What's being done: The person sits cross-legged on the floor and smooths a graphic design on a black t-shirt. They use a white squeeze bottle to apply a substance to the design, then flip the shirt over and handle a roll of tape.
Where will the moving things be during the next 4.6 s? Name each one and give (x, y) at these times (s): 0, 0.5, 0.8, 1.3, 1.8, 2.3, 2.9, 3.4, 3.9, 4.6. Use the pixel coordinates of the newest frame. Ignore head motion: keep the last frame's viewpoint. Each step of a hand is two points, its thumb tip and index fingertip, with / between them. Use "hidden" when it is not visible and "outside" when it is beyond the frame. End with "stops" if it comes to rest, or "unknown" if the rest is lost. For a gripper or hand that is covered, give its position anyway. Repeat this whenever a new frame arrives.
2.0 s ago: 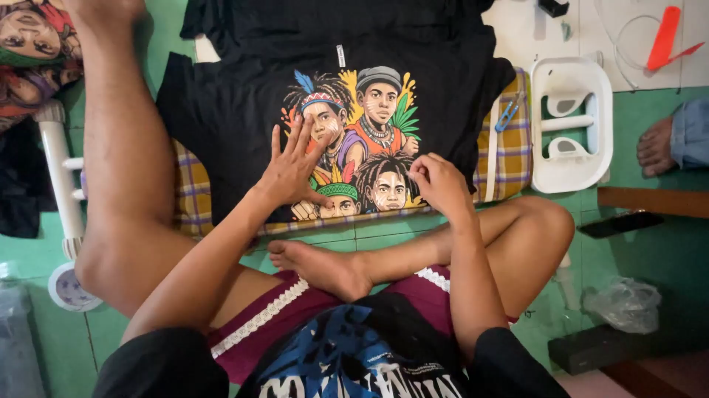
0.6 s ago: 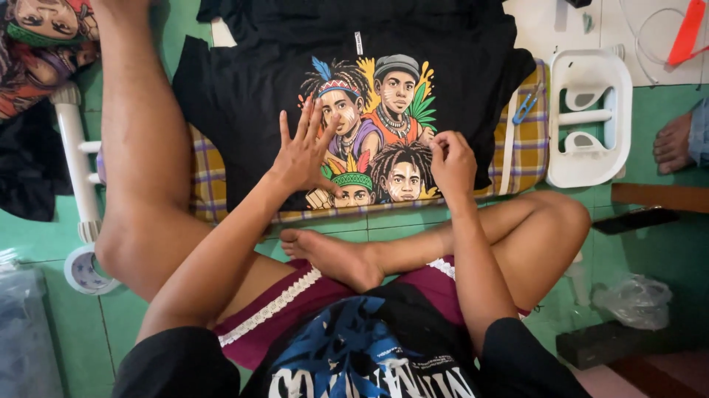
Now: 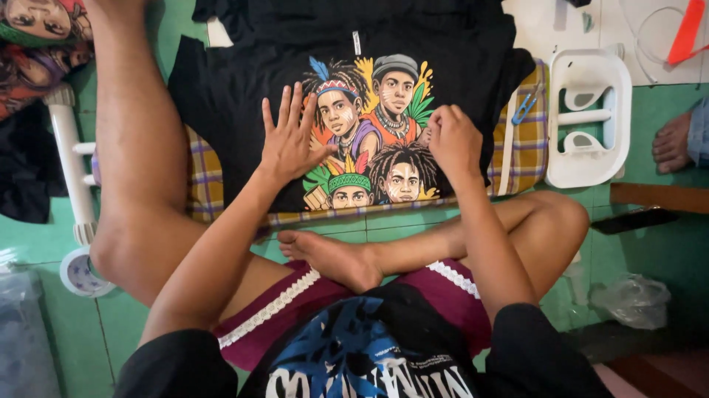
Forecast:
small piece of clear tape: (430, 122) (433, 110) (428, 107) (422, 102) (419, 110) (422, 120) (418, 132) (412, 129) (413, 121) (412, 118)
left hand: (341, 151)/(315, 95) (332, 139)/(297, 83) (334, 141)/(298, 84) (333, 139)/(297, 82) (334, 143)/(296, 83) stops
right hand: (432, 125)/(434, 125) (432, 116)/(436, 116) (428, 110)/(432, 111) (423, 104)/(423, 106) (418, 114)/(423, 114) (420, 126)/(425, 125) (419, 141)/(422, 142) (412, 136)/(414, 135) (413, 126)/(416, 125) (410, 121)/(414, 121)

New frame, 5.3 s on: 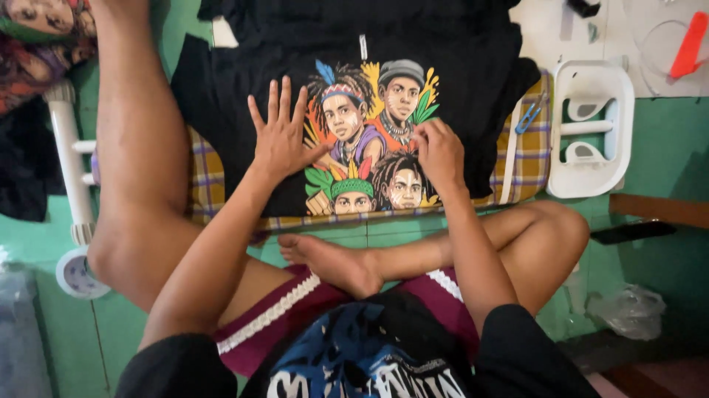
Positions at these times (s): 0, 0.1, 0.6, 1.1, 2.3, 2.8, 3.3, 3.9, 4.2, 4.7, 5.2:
small piece of clear tape: (414, 133) (415, 136) (412, 144) (406, 146) (403, 135) (395, 150) (391, 147) (389, 134) (387, 137) (386, 143) (394, 131)
right hand: (413, 137)/(418, 136) (414, 140)/(419, 139) (408, 149)/(416, 148) (404, 150)/(411, 149) (401, 140)/(406, 139) (394, 153)/(399, 155) (390, 149)/(396, 149) (394, 144)/(393, 128) (390, 146)/(388, 133) (384, 148)/(389, 140) (395, 136)/(391, 130)

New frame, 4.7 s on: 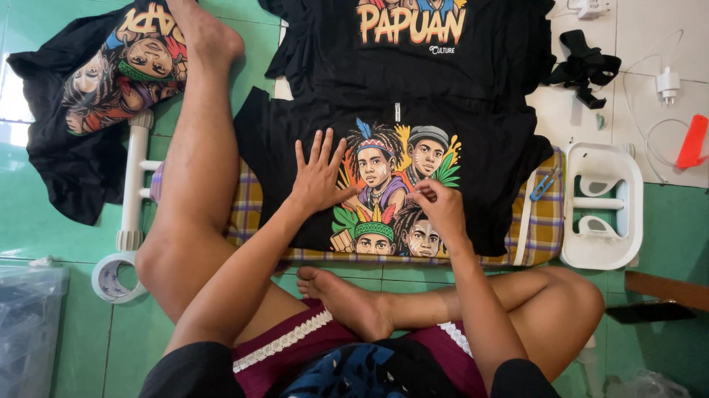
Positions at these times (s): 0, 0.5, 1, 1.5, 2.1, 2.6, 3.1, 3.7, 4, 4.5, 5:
small piece of clear tape: (410, 192) (418, 183) (419, 179) (423, 180) (418, 188) (413, 192) (399, 203) (393, 204) (392, 202) (397, 180) (391, 175)
right hand: (407, 197)/(412, 191) (418, 188)/(416, 182) (418, 179)/(419, 181) (421, 183)/(423, 181) (417, 193)/(419, 192) (418, 197)/(417, 200) (400, 205)/(405, 207) (396, 209)/(401, 211) (392, 205)/(395, 205) (396, 185)/(398, 184) (390, 179)/(393, 180)

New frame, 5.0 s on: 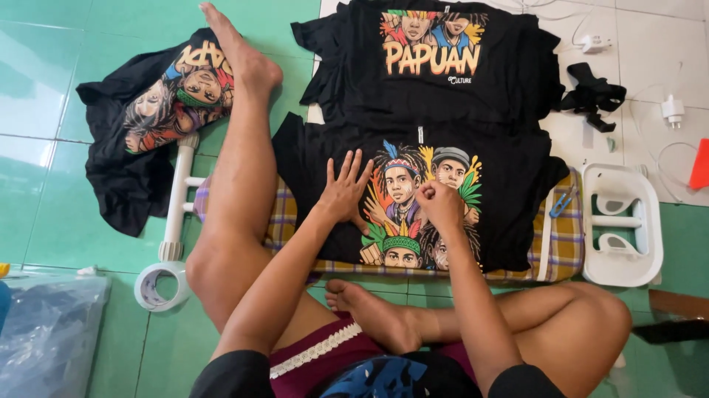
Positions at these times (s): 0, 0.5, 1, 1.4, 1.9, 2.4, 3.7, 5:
small piece of clear tape: (418, 191) (415, 198) (415, 207) (416, 214) (412, 225) (402, 222) (384, 205) (389, 205)
left hand: (366, 236)/(372, 162) (366, 238)/(372, 162) (372, 210)/(348, 147) stops
right hand: (416, 195)/(419, 196) (412, 203)/(414, 202) (411, 213)/(414, 214) (415, 218)/(417, 220) (411, 228)/(413, 229) (404, 226)/(401, 227) (381, 211)/(386, 211) (394, 204)/(396, 214)

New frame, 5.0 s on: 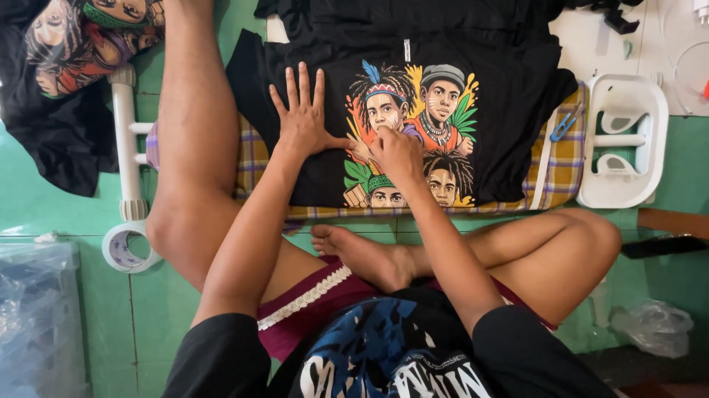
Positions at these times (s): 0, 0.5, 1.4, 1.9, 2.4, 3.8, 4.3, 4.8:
small piece of clear tape: (373, 140) (380, 151) (390, 132) (389, 123) (425, 108) (426, 79) (401, 95) (451, 83)
left hand: (355, 147)/(319, 70) (354, 148)/(320, 70) (355, 148)/(319, 71) (354, 147)/(320, 71) (354, 148)/(319, 71) (386, 171)/(391, 120) stops
right hand: (379, 138)/(382, 150) (387, 148)/(388, 159) (393, 133)/(394, 144) (395, 125)/(393, 130) (430, 107)/(433, 119) (425, 81)/(426, 90) (401, 95)/(408, 102) (452, 84)/(452, 88)

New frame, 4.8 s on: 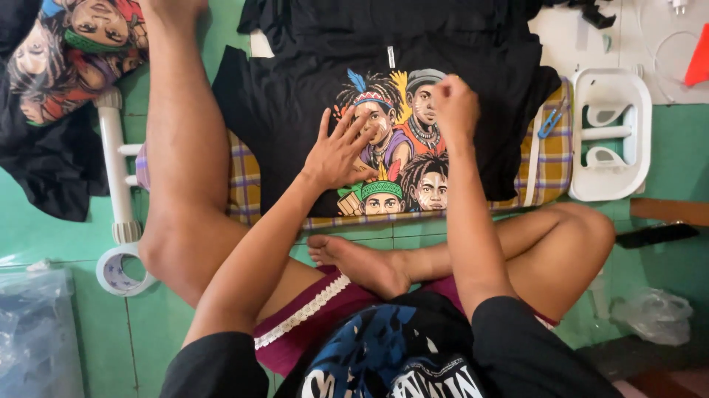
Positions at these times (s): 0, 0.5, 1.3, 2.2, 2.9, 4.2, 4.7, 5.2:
small piece of clear tape: (436, 86) (471, 135) (451, 167) (428, 156) (437, 150) (544, 122) (459, 149) (400, 175)
left hand: (378, 177)/(378, 126) (372, 175)/(377, 134) (362, 193)/(359, 121) (360, 195)/(361, 116) (360, 196)/(360, 115) (347, 148)/(329, 93) (352, 147)/(328, 94) (406, 180)/(411, 165)
right hand: (438, 87)/(438, 91) (479, 135)/(487, 143) (454, 173)/(448, 164) (427, 153)/(431, 155) (434, 145)/(439, 154) (538, 123)/(548, 130) (456, 145)/(465, 142) (401, 189)/(407, 172)

